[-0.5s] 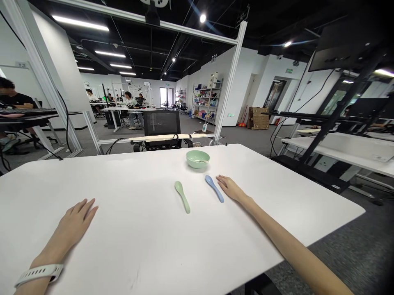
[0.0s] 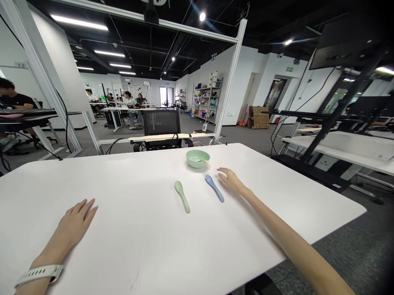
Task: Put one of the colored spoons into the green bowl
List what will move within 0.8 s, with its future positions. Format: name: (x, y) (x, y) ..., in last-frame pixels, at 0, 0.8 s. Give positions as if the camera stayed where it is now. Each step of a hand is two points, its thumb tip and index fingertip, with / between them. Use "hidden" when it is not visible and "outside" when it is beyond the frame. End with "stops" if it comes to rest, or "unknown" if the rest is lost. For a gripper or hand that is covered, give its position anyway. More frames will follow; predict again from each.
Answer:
right hand: (219, 173)/(215, 170) (199, 158)/(199, 156)

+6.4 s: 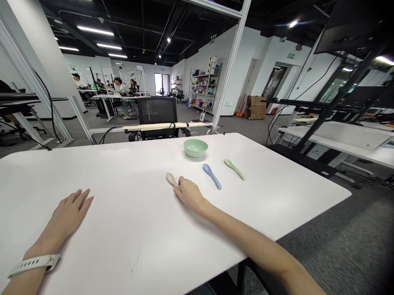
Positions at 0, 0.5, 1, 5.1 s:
right hand: (177, 186)/(178, 186) (175, 186)/(177, 188) (177, 185)/(179, 186) (214, 169)/(208, 167)

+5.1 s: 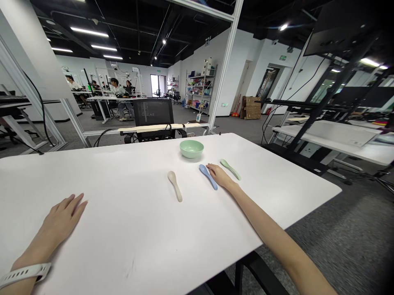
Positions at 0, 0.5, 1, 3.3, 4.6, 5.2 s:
beige spoon: (175, 185) (175, 185) (187, 157) (194, 150) (174, 184) (174, 185)
right hand: (210, 170)/(204, 167) (179, 179)/(180, 175) (188, 161)/(185, 157) (196, 146)/(194, 146) (174, 188)/(174, 186) (174, 188)/(173, 186)

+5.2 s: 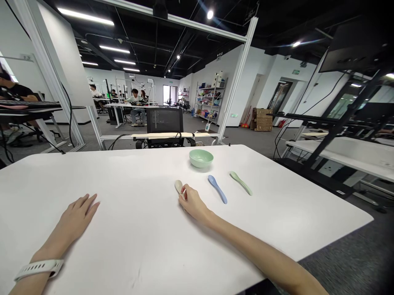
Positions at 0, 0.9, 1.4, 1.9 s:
green spoon: (241, 182) (241, 182) (240, 181) (216, 183)
blue spoon: (217, 188) (216, 185) (245, 180) (221, 182)
right hand: (182, 197)/(181, 194) (214, 187)/(218, 185) (242, 183)/(245, 182) (218, 188)/(223, 190)

